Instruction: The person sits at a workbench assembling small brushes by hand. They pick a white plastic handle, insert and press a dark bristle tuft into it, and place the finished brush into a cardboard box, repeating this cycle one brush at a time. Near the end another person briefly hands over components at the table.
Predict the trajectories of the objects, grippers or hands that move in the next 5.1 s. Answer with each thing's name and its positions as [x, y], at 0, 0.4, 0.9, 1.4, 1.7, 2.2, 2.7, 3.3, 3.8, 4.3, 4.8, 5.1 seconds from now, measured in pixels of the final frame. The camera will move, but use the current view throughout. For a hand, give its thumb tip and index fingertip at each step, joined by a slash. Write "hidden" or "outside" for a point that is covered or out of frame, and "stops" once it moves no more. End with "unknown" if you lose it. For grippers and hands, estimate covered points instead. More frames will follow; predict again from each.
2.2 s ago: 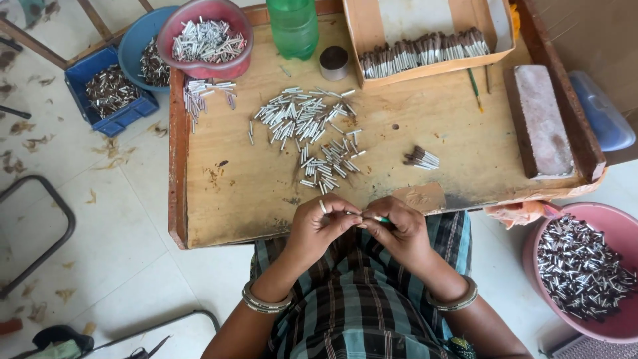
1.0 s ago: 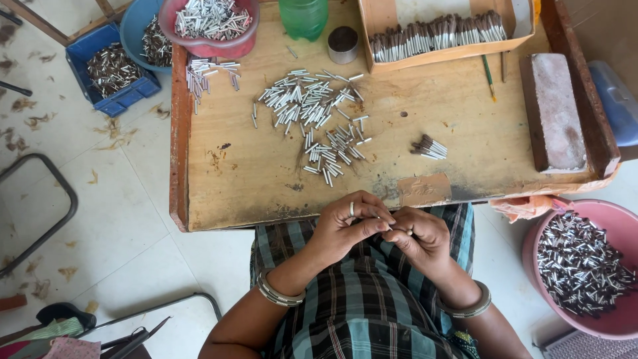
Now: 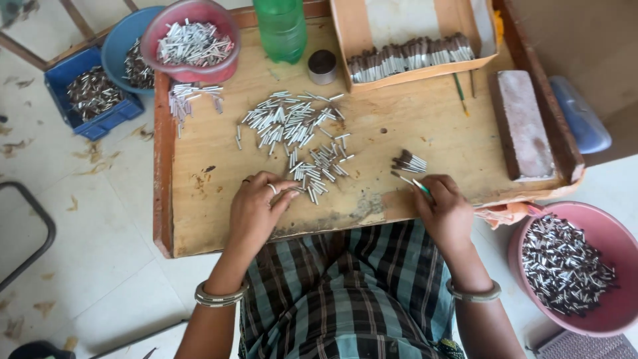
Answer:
green-handled tool with metal tip: [421, 186] [359, 205] [346, 202] [364, 205] [362, 217] [361, 219] hidden hidden [420, 171] [378, 223] [363, 220] [365, 221]
silver ferrule with dark bristles: hidden hidden [301, 184] [337, 199] [333, 205] [341, 209] [360, 222] [370, 238] [405, 169] hidden hidden hidden
left hand: [299, 195]/[296, 186] [300, 197]/[291, 194] [307, 189]/[299, 185] [338, 205]/[337, 198] [338, 210]/[336, 206] [345, 214]/[344, 209] [358, 228]/[358, 224] [360, 238]/[363, 234] [301, 195]/[293, 190] [344, 210]/[345, 205] [339, 211]/[340, 205] [348, 216]/[348, 211]
right hand: [412, 189]/[420, 184] [355, 207]/[356, 193] [337, 207]/[338, 191] [348, 211]/[350, 201] [361, 224]/[363, 216] [361, 226]/[364, 218] [368, 240]/[370, 236] [377, 241]/[380, 243] [411, 173]/[418, 166] [360, 222]/[358, 214] [365, 227]/[366, 220] [366, 227]/[368, 221]

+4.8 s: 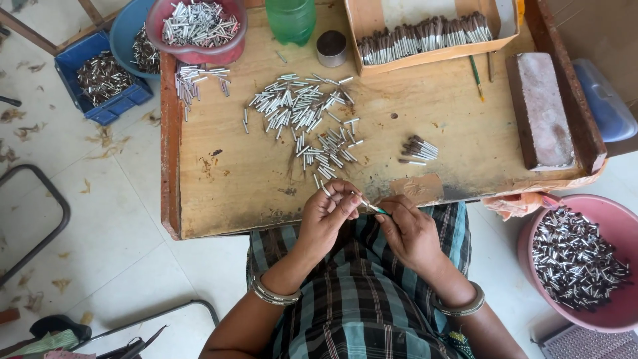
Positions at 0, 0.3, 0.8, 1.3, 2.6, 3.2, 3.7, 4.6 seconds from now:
green-handled tool with metal tip: [379, 209] [380, 210] hidden hidden hidden [403, 231] [400, 205] [375, 214]
silver ferrule with dark bristles: [360, 198] [366, 200] [382, 220] [385, 239] hidden [385, 222] hidden hidden
silver ferrule with dark bristles: hidden hidden hidden hidden hidden [313, 169] [347, 196] [344, 199]
left hand: [354, 199]/[355, 193] [363, 204]/[363, 199] [379, 225]/[377, 219] [376, 235]/[379, 230] [317, 175]/[313, 167] [314, 175]/[313, 167] [350, 201]/[347, 197] [349, 205]/[345, 199]
right hand: [380, 216]/[382, 209] [381, 217]/[383, 211] [387, 230]/[389, 227] [390, 245]/[396, 238] [355, 223]/[348, 218] [397, 232]/[392, 217] [395, 197]/[395, 183] [373, 219]/[377, 210]

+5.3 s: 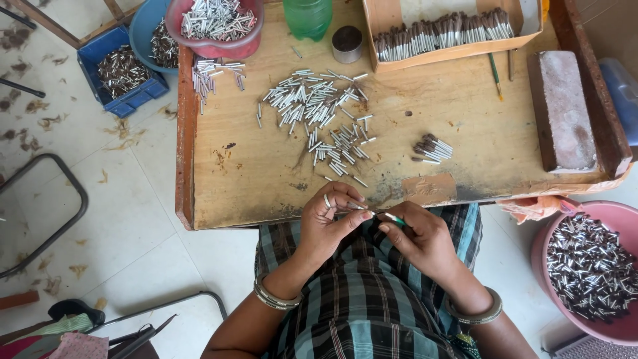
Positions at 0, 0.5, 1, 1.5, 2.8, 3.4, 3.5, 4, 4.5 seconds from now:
green-handled tool with metal tip: [398, 220] [409, 219] [420, 217] [437, 178] [416, 230] [404, 230] [418, 200] [427, 184] [385, 208]
silver ferrule with dark bristles: [363, 208] [380, 220] [391, 211] hidden hidden hidden hidden hidden hidden
silver ferrule with dark bristles: [331, 181] [331, 181] [331, 181] hidden [384, 223] [383, 225] [401, 193] hidden hidden
left hand: [368, 216]/[361, 212] [378, 224]/[380, 217] [363, 218]/[359, 199] [346, 200]/[350, 186] [378, 226]/[380, 218] [376, 225]/[377, 211] [358, 198]/[356, 185] [341, 192]/[344, 176] [359, 198]/[360, 192]
right hand: [382, 226]/[385, 218] [385, 239]/[388, 226] [404, 218]/[406, 215] [425, 178]/[432, 171] [391, 230]/[392, 228] [389, 233]/[390, 222] [409, 203]/[410, 194] [417, 182]/[418, 173] [384, 216]/[387, 206]

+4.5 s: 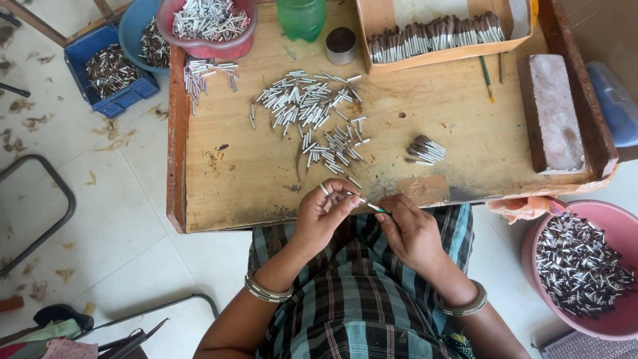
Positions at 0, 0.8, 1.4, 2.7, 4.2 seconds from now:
green-handled tool with metal tip: [380, 209] [395, 241] [407, 214] [377, 211] [438, 162]
silver ferrule with dark bristles: [356, 196] [372, 212] [383, 209] hidden hidden
silver ferrule with dark bristles: hidden hidden hidden [360, 203] [424, 156]
left hand: [354, 200]/[355, 194] [371, 218]/[376, 216] [363, 209]/[363, 197] [363, 206]/[362, 201] [349, 194]/[343, 185]
right hand: [379, 217]/[382, 207] [379, 248]/[386, 236] [393, 214]/[394, 208] [378, 219]/[381, 211] [428, 164]/[437, 158]

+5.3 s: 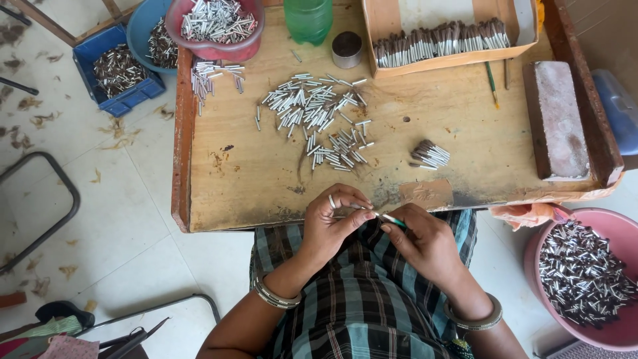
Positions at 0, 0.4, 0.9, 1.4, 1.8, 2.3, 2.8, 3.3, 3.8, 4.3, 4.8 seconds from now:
green-handled tool with metal tip: [396, 221] [400, 233] [422, 200] [442, 167] [392, 205] [383, 215] [401, 239] [415, 241] [443, 154] [395, 205] [380, 211]
silver ferrule with dark bristles: [367, 210] [378, 215] [386, 224] [426, 157] hidden hidden hidden hidden hidden hidden hidden
silver ferrule with dark bristles: hidden hidden hidden hidden [352, 202] [367, 208] [377, 217] [384, 231] [428, 151] hidden hidden
left hand: [370, 212]/[368, 209] [372, 213]/[376, 210] [379, 222]/[380, 220] [338, 181]/[332, 171] [357, 206]/[353, 198] [368, 211]/[368, 207] [375, 220]/[380, 216] [376, 232]/[380, 228] [333, 172]/[326, 166] [349, 198]/[345, 191] [361, 205]/[362, 200]
right hand: [386, 226]/[389, 216] [381, 244]/[387, 233] [393, 233]/[400, 232] [432, 163]/[440, 158] [388, 207]/[392, 195] [380, 222]/[384, 215] [386, 242]/[391, 236] [390, 239]/[396, 238] [436, 156]/[444, 152] [388, 207]/[392, 194] [380, 218]/[384, 210]

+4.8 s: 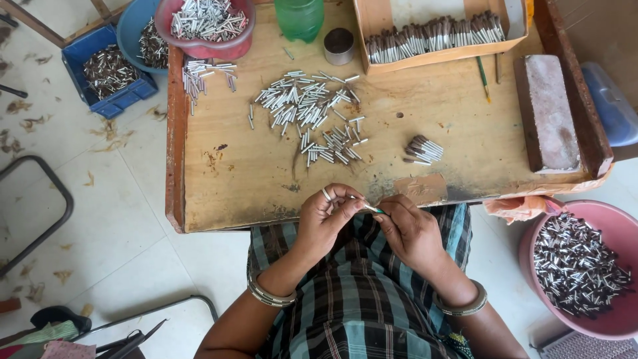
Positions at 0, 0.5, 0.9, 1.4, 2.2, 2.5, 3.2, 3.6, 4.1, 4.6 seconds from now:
green-handled tool with metal tip: [378, 210] [395, 201] [409, 194] [426, 185] [438, 161] stops
silver ferrule with dark bristles: [359, 200] [381, 223] [379, 219] [404, 173] hidden hidden hidden hidden hidden hidden
left hand: [359, 204]/[360, 200] [373, 221]/[377, 217] [378, 224]/[381, 214] [341, 175]/[340, 166] [344, 172]/[342, 156] [342, 169]/[341, 156] [365, 137]/[364, 121] [400, 88]/[400, 36] [385, 70]/[373, 24] [380, 45]/[374, 14]
right hand: [377, 217]/[382, 209] [381, 234]/[388, 228] [386, 227]/[388, 226] [410, 188]/[411, 184] [431, 159]/[435, 148] [432, 161]/[438, 148] stops

